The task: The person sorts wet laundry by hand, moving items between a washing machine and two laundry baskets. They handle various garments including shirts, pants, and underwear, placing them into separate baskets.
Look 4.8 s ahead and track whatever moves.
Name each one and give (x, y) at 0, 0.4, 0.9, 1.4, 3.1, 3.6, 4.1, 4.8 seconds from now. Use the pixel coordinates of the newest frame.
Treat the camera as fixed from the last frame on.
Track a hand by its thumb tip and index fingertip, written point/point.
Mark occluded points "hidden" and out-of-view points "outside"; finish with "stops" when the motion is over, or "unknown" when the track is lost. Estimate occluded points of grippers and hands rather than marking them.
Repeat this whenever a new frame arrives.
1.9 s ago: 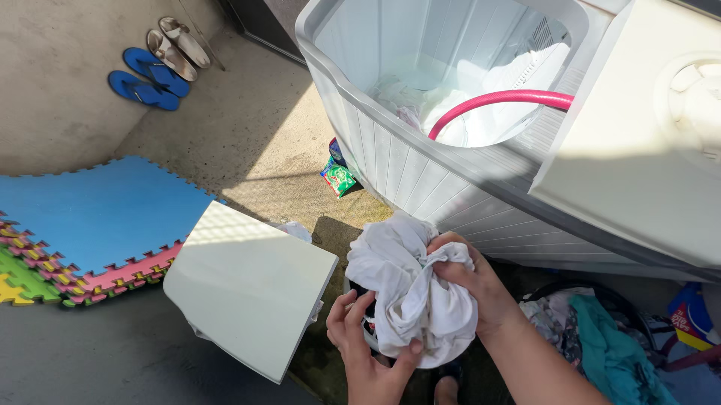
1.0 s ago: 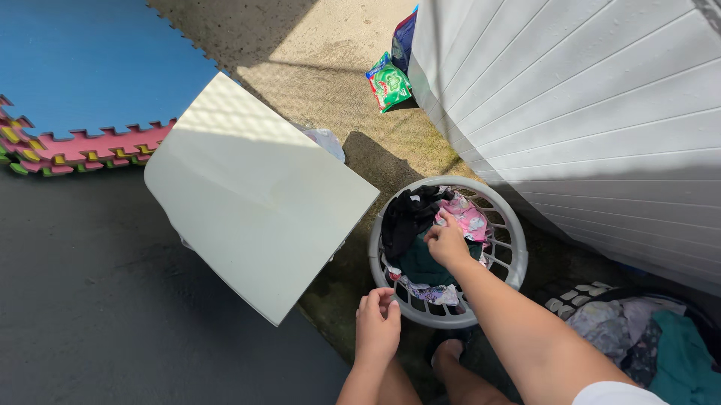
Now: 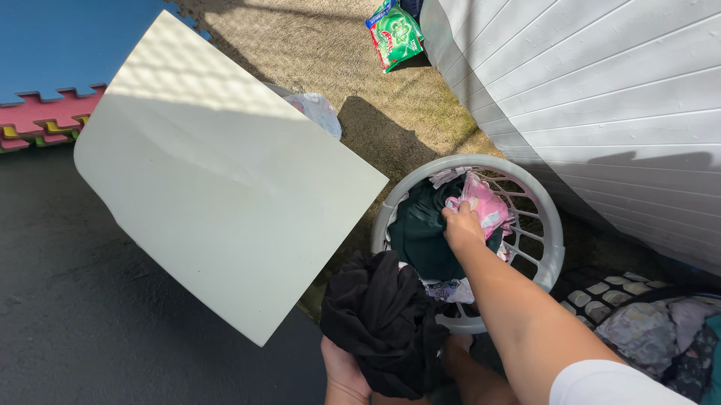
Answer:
black underwear: (381, 321) (399, 312) outside (520, 375) outside hidden hidden hidden
dark green shorts: (426, 231) (476, 223) (492, 261) (510, 267) hidden hidden outside outside
pink cartoon-print garment: (482, 206) (531, 258) (668, 404) outside hidden outside stops
left hand: (340, 311)/(371, 294) (359, 306)/(388, 287) outside outside unknown
right hand: (447, 232)/(443, 212) (551, 271)/(563, 265) outside unknown

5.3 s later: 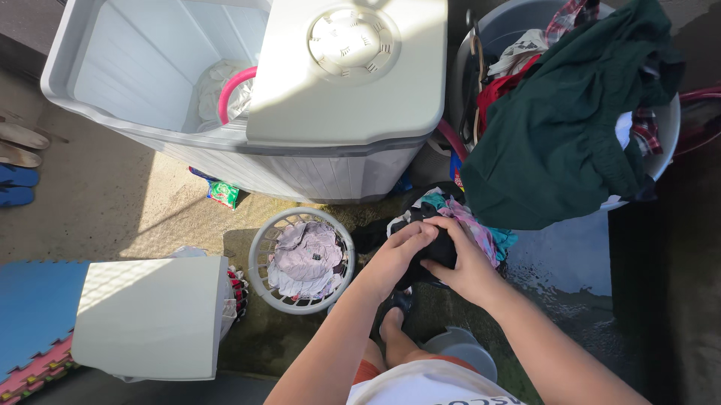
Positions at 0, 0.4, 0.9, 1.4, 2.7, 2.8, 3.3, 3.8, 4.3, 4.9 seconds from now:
black underwear: (428, 250) (448, 245) (606, 69) (535, 90) stops
lavender shirt bunched with black cloth: (306, 256) (306, 256) (306, 256) (306, 256) (288, 240) (286, 251) (348, 233) (337, 251) (320, 234) (289, 261)
white garment with red trim: hidden hidden hidden hidden (264, 263) (264, 263) (295, 263) (259, 279) (148, 60) (217, 128)
left hand: (423, 228)/(428, 230) (330, 261)/(334, 253) (343, 279)/(344, 274) (359, 266)/(358, 260) (317, 253)/(309, 246) (319, 258)/(312, 251) (311, 273)/(303, 262) (205, 288)/(210, 269) outside (285, 298)/(271, 260)
right hand: (438, 258)/(444, 216) (462, 255)/(451, 223) (519, 133)/(539, 90) (472, 157)/(467, 145) (370, 215)/(375, 215) (359, 242)/(357, 230) (380, 240)/(382, 228) (358, 259)/(359, 245) (345, 248)/(347, 234) (309, 279)/(320, 276)

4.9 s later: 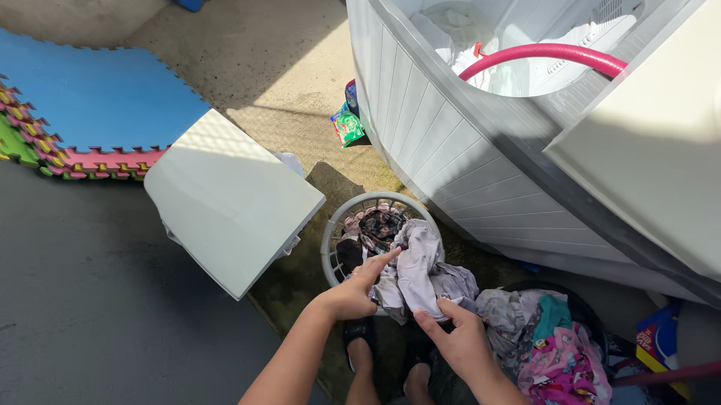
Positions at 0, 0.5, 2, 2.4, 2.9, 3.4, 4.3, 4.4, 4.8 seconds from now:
lavender shirt bunched with black cloth: (426, 276) (362, 314) (445, 280) outside outside outside stops
plaid and black clothes bunch: (377, 228) (377, 228) outside outside outside outside hidden hidden hidden
pastel floral garment: hidden hidden hidden hidden (441, 309) (441, 309) (373, 249) (371, 248) (353, 267)
left hand: (375, 305)/(392, 248) (326, 331)/(315, 324) (548, 313)/(540, 292) unknown
right hand: (422, 312)/(430, 317) (369, 255)/(363, 260) outside outside outside outside (382, 257)/(380, 235) (376, 260)/(381, 233) (363, 296)/(359, 293)

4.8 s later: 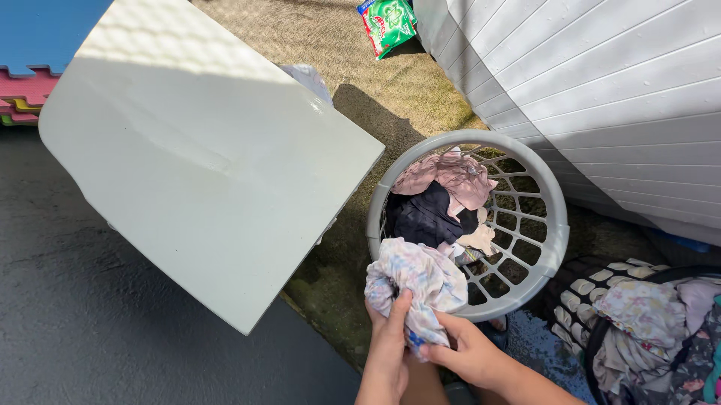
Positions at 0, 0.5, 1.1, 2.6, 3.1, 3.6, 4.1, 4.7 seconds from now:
pastel floral garment: (415, 287) (346, 331) (534, 357) outside (694, 360) (638, 307) (646, 344) (646, 344)
navy garment: (426, 216) (417, 217) (666, 330) hidden hidden hidden hidden hidden
black garment: hidden hidden (417, 215) (417, 215) (417, 215) (416, 204) (435, 225) (387, 292)
beige garment: (479, 239) (479, 239) (479, 239) (479, 239) (479, 239) (479, 239) (479, 239) (456, 237)
left hand: (401, 297)/(388, 285) (339, 344)/(334, 331) (531, 375)/(514, 342) outside (573, 349)/(565, 337) (463, 237)/(444, 199) (465, 269)/(452, 251) (371, 322)/(369, 322)
right hand: (430, 330)/(417, 317) (425, 226)/(437, 200) (549, 350)/(541, 309) outside (652, 374)/(708, 341) (602, 322)/(633, 307) (558, 271)/(561, 253) (495, 280)/(494, 269)

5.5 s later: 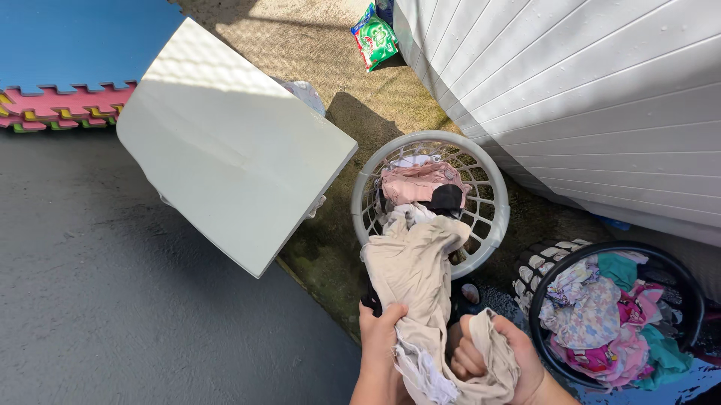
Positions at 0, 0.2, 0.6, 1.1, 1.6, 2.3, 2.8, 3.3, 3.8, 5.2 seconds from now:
black garment: (372, 301) (404, 323) (399, 283) (405, 248) (501, 296) (488, 198) (381, 283) (381, 260) (381, 261) (345, 298)
beige garment: (422, 292) (431, 288) (505, 280) (496, 304) (501, 283) (463, 276) (407, 248) (429, 247) (422, 236) (390, 247)
small white garment: (408, 214) (408, 214) (408, 214) (419, 229) (472, 190) outside hidden hidden hidden hidden
white shirt with gray trim: (413, 162) (413, 162) (413, 162) (413, 162) (413, 162) (413, 162) (413, 162) (413, 162) (411, 143) outside
left hand: (405, 304)/(390, 284) (453, 361)/(435, 324) (341, 287)/(352, 288) (406, 241)/(402, 226) (444, 251)/(442, 245) (451, 232)/(453, 214) (372, 283)/(384, 277) (403, 268)/(386, 260) (404, 260)/(389, 253) (380, 288)/(356, 275)
right hand: (491, 328)/(477, 339) (508, 301)/(497, 301) (548, 299)/(542, 288) (543, 334)/(540, 328) (515, 295)/(515, 288) (511, 272)/(504, 260) (408, 240)/(396, 257) (392, 168)/(393, 159) (400, 157)/(426, 141) unknown

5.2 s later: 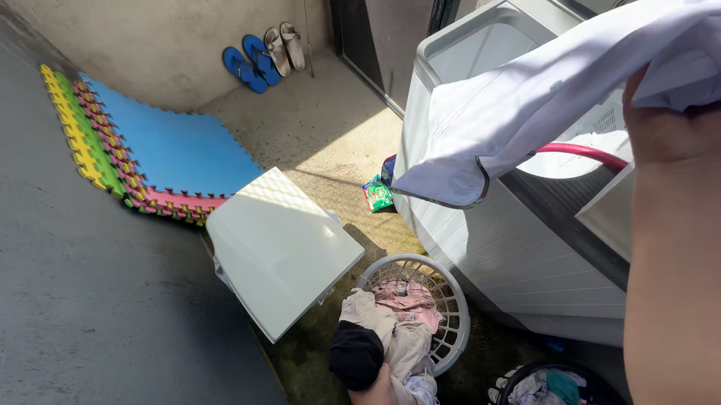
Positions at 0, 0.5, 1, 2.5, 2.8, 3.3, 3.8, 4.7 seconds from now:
black garment: (356, 354) (375, 295) (552, 244) outside outside outside hidden hidden
beige garment: (389, 337) (417, 296) (533, 275) outside outside outside hidden hidden
white shirt with gray trim: (541, 101) (522, 103) (541, 145) stops
light gray laundry basket: (411, 315) (411, 315) (411, 315) (411, 315) (411, 315) (411, 315) (411, 315) (426, 312)
left hand: (382, 354)/(364, 342) (405, 312)/(384, 298) (590, 271)/(590, 262) outside outside (628, 396)/(622, 403) (408, 349)/(406, 350) (397, 329)/(392, 327)
right hand: outside/(699, 25) (624, 109)/(599, 107) (666, 357)/(665, 309) outside outside outside unknown

